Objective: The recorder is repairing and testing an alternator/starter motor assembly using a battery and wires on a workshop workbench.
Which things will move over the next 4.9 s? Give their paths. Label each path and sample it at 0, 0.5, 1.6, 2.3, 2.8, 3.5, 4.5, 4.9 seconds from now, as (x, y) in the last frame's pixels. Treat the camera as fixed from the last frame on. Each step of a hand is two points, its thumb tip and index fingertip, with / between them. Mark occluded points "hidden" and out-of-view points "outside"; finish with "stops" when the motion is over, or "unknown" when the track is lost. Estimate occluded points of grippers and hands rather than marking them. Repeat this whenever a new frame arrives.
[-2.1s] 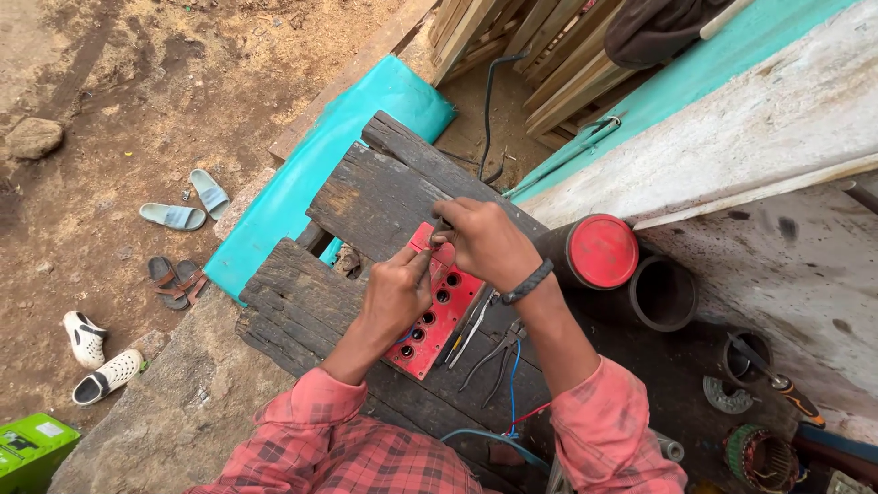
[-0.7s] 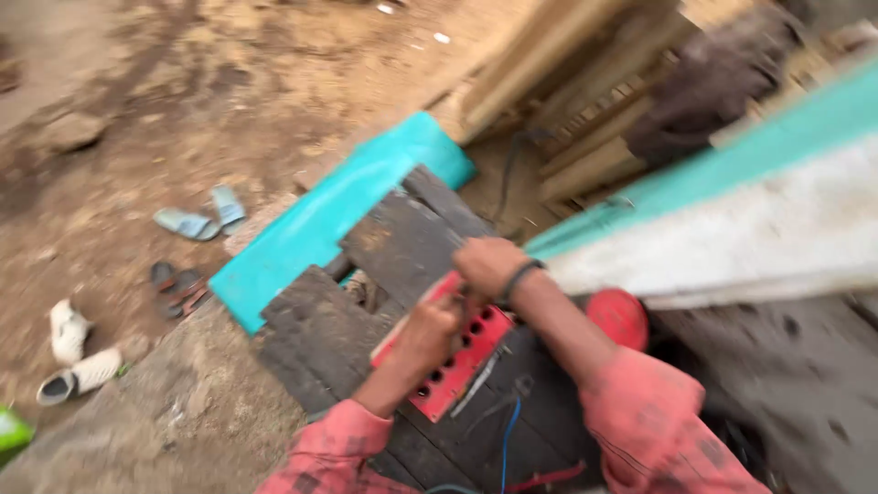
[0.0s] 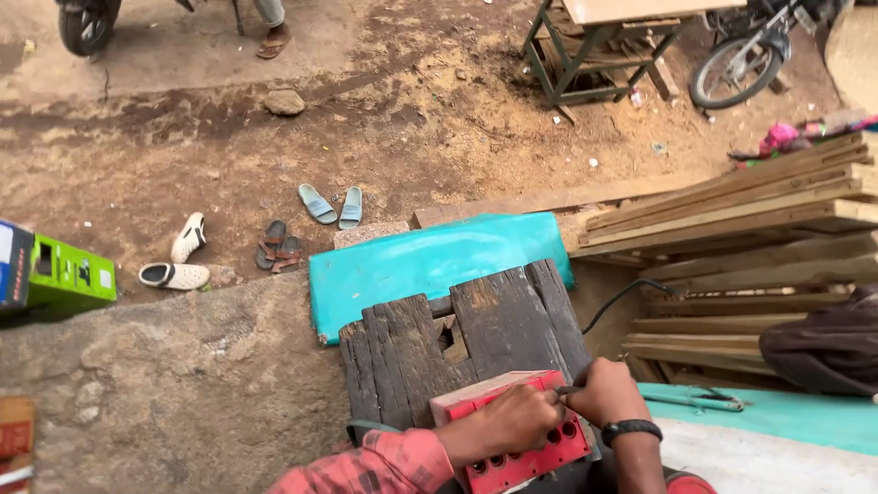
grey cable with red and blue wires: (364, 425) outside outside outside outside outside outside outside
long metal socket tube: (567, 392) (563, 345) (586, 353) (637, 367) stops
left hand: (543, 424)/(548, 415) (548, 388)/(534, 372) (577, 358)/(591, 357) outside (568, 483)/outside outside outside outside
right hand: (561, 397)/(577, 389) (550, 344)/(569, 338) (620, 320)/(599, 350) outside outside outside outside outside

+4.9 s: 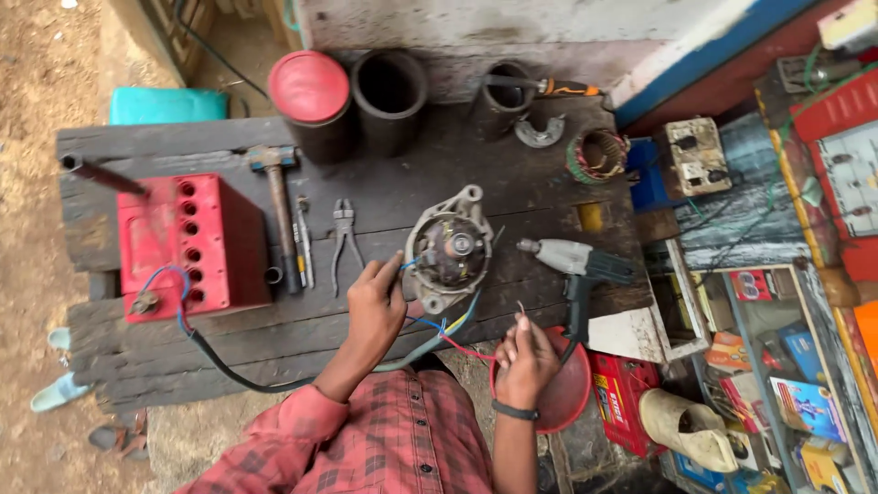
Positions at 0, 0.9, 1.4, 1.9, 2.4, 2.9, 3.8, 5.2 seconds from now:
grey cable with red and blue wires: (391, 365) (464, 339) (467, 330) (463, 330) (455, 344) (456, 343) (453, 345) (443, 347)
left hand: (399, 276)/(402, 256) (422, 282)/(422, 267) (419, 283)/(420, 269) (420, 284)/(420, 272) (421, 286)/(421, 273) (428, 287)/(426, 273) (427, 282)/(423, 269) (398, 307)/(396, 304)
right hand: (524, 322)/(516, 315) (504, 276)/(500, 270) (493, 264)/(489, 256) (515, 282)/(509, 277) (514, 279)/(513, 281) (514, 274)/(513, 271) (526, 313)/(522, 308) (533, 318)/(527, 314)

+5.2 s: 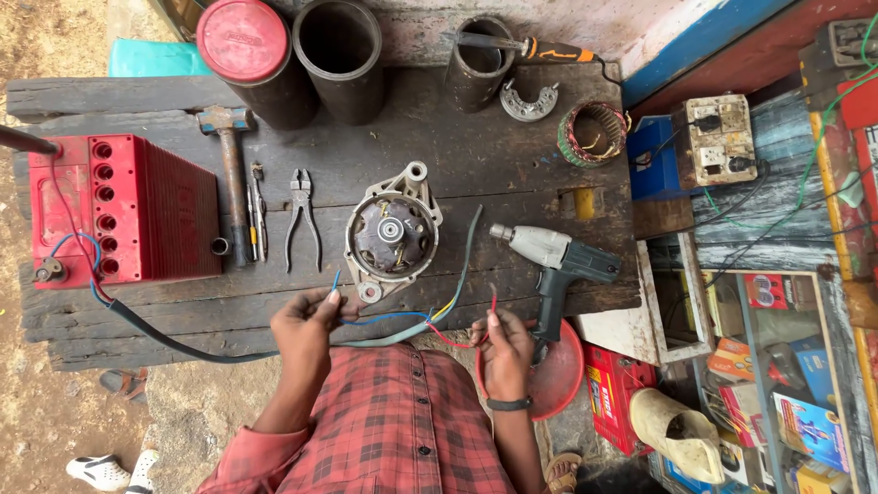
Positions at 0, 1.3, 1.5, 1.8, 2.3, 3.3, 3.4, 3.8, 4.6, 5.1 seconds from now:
grey cable with red and blue wires: (370, 343) (341, 361) (341, 357) (365, 354) (376, 350) (371, 358) (373, 359) (376, 360) stops
left hand: (332, 295)/(333, 291) (292, 331)/(297, 331) (295, 321)/(298, 320) (353, 278)/(356, 271) (359, 269)/(360, 266) (377, 276)/(380, 276) stops
right hand: (490, 317)/(485, 311) (501, 371)/(495, 363) (518, 355)/(511, 346) (474, 315)/(471, 305) (490, 292)/(489, 284) (466, 301)/(464, 299) (464, 300)/(462, 298) (457, 284)/(454, 283) (457, 279)/(453, 280) (451, 286)/(448, 289)

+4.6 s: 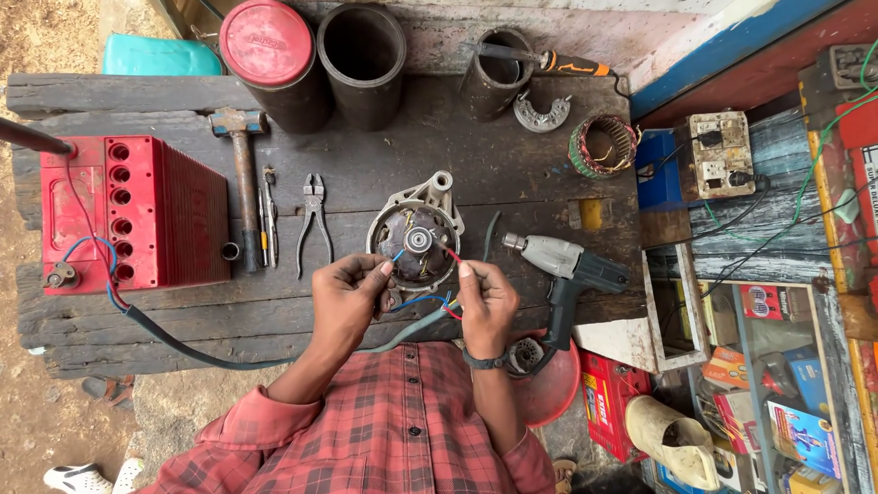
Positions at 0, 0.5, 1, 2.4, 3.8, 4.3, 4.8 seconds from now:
right hand: (463, 270)/(459, 270) (457, 276)/(453, 279) (448, 282)/(445, 287) (456, 275)/(452, 281) (431, 285)/(429, 290) (441, 279)/(440, 281) (432, 276)/(431, 280)

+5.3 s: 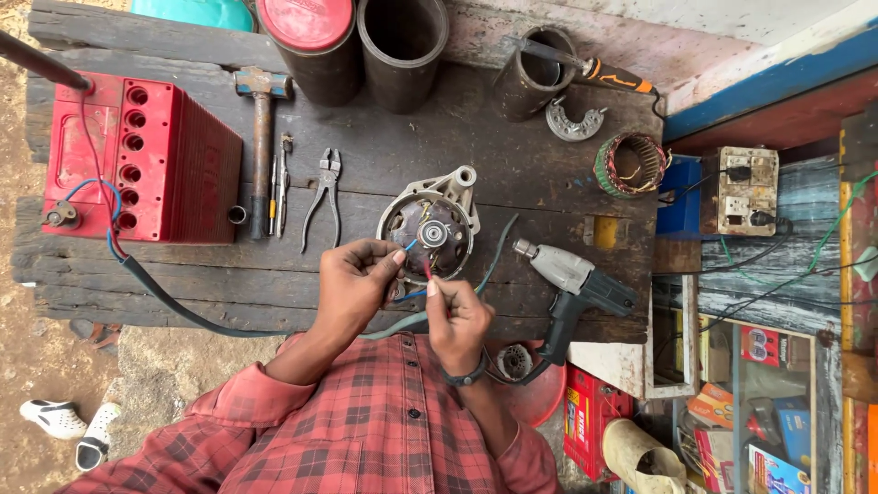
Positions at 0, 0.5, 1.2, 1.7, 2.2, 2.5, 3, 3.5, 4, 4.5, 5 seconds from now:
right hand: (436, 281)/(435, 283) (485, 270)/(480, 273) (468, 274)/(465, 275) (478, 267)/(475, 271) (473, 269)/(471, 268) (444, 281)/(444, 282) (458, 276)/(458, 276) (470, 271)/(468, 271) (438, 281)/(440, 278) (456, 275)/(456, 275) (462, 271)/(463, 272)

